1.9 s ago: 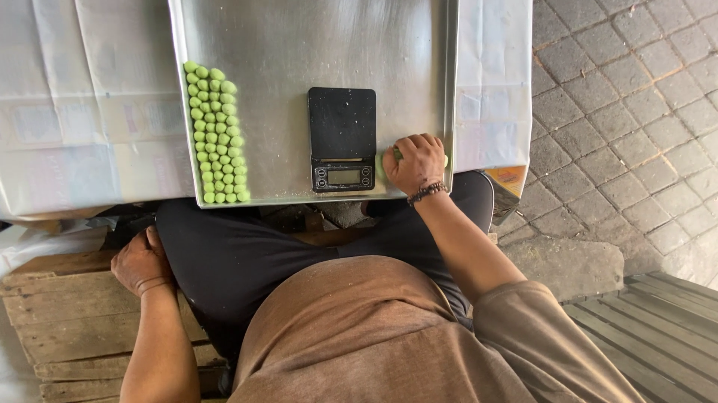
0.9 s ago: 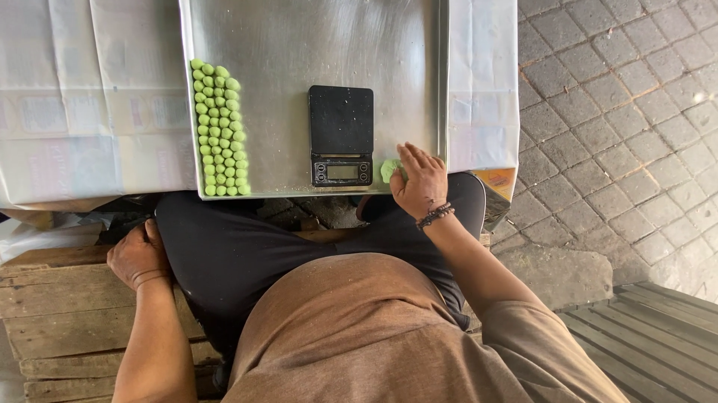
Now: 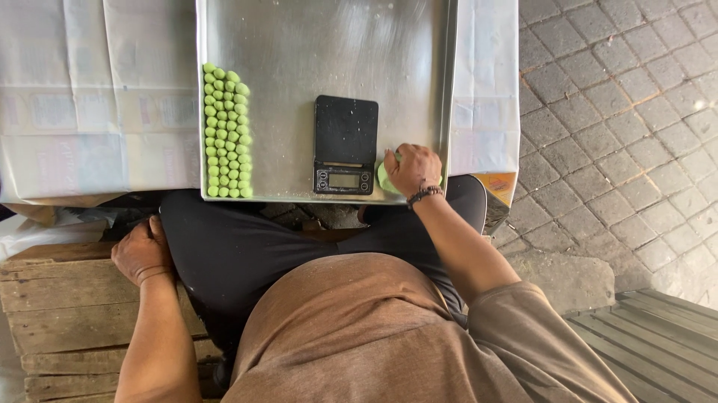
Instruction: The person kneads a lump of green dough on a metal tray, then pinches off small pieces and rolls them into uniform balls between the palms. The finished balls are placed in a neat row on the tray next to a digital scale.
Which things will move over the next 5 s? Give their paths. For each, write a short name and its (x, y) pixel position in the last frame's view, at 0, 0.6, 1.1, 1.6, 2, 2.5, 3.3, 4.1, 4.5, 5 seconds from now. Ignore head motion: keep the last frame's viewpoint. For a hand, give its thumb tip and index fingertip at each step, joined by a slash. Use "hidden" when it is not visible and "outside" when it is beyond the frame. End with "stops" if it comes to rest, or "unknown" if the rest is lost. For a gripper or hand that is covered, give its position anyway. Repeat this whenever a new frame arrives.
lump of green dough: (405, 177) (406, 160) (409, 161) (410, 153) (402, 168) (407, 173) (406, 160) (407, 166) (409, 145) (409, 174)
right hand: (388, 148)/(400, 168) (397, 151)/(403, 151) (383, 146)/(395, 156) (389, 128)/(393, 142) (394, 154)/(406, 173) (382, 154)/(396, 171) (397, 152)/(403, 154) (384, 139)/(402, 159) (398, 134)/(407, 128) (384, 180)/(390, 158)

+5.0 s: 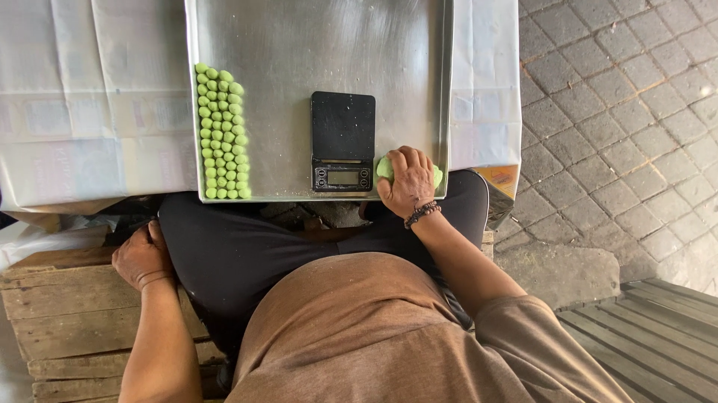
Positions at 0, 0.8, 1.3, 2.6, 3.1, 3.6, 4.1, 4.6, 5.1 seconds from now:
lump of green dough: (408, 171) (409, 150) (403, 178) (403, 152) (402, 163) (401, 148) (401, 166) (409, 159) (408, 150)
right hand: (382, 177)/(389, 155) (376, 131)/(402, 143) (389, 155)/(399, 157) (404, 143)/(407, 148) (389, 148)/(396, 150) (394, 115)/(404, 140) (403, 162)/(405, 162) (383, 148)/(395, 158) (387, 123)/(403, 144)

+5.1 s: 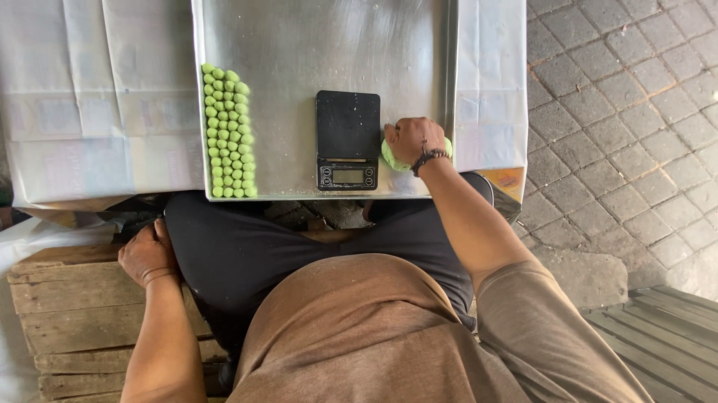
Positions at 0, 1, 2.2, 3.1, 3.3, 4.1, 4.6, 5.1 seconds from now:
right hand: (392, 126)/(408, 147) (426, 146)/(422, 109) (430, 154)/(435, 141) (404, 136)/(413, 144) (405, 126)/(420, 144) (404, 145)/(408, 152) (398, 126)/(414, 144) (413, 155)/(414, 142)

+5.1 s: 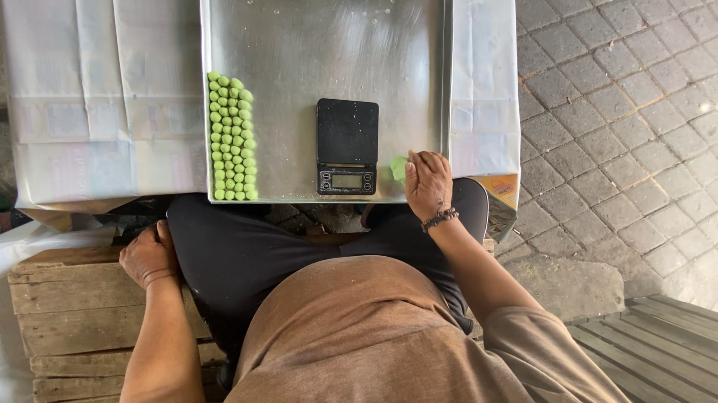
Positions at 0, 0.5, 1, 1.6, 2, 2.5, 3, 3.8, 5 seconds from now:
lump of green dough: (411, 169) (410, 177) (410, 173) (412, 175) (411, 174) (406, 165) (408, 185) (405, 181) (406, 175)
right hand: (410, 164)/(410, 151) (390, 165)/(399, 165) (391, 147)/(406, 167) (403, 165)/(416, 173) (397, 163)/(404, 165) (396, 136)/(411, 156) (397, 170)/(402, 174) (390, 153)/(409, 172) (398, 157)/(405, 172)

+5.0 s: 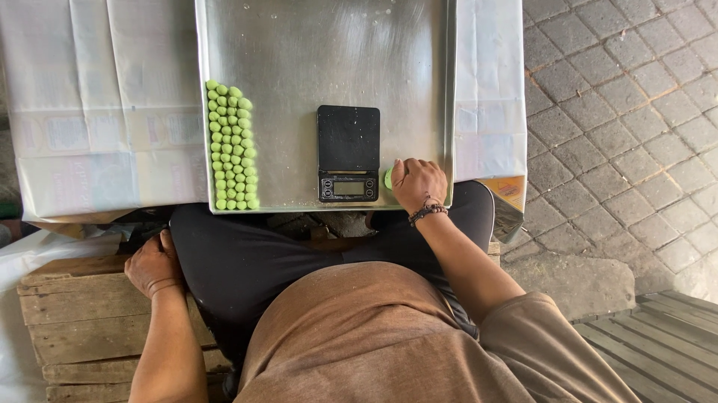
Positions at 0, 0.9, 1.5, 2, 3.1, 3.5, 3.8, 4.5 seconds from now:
lump of green dough: (407, 179) (414, 175) (409, 177) (415, 171) (418, 189) (413, 188) (409, 175) (412, 192)
right hand: (399, 161)/(406, 176) (411, 168)/(415, 163) (403, 154)/(413, 166) (419, 135)/(423, 158) (421, 165)/(428, 164) (406, 168)/(412, 170) (401, 142)/(407, 150) (406, 170)/(413, 176)

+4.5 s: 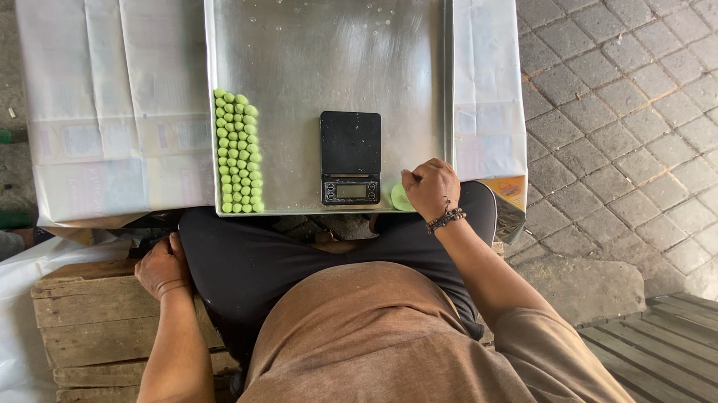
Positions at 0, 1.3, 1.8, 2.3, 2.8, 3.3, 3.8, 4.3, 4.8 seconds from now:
lump of green dough: (411, 196) (413, 178) (412, 188) (408, 188) (410, 182) (404, 196) (404, 194) (404, 187) (403, 195)
right hand: (404, 175)/(412, 180) (409, 156)/(415, 161) (402, 174)/(403, 171) (396, 175)/(403, 173) (400, 156)/(409, 165) (400, 181)/(404, 181) (392, 174)/(402, 183) (392, 163)/(405, 174) (386, 201)/(401, 181)

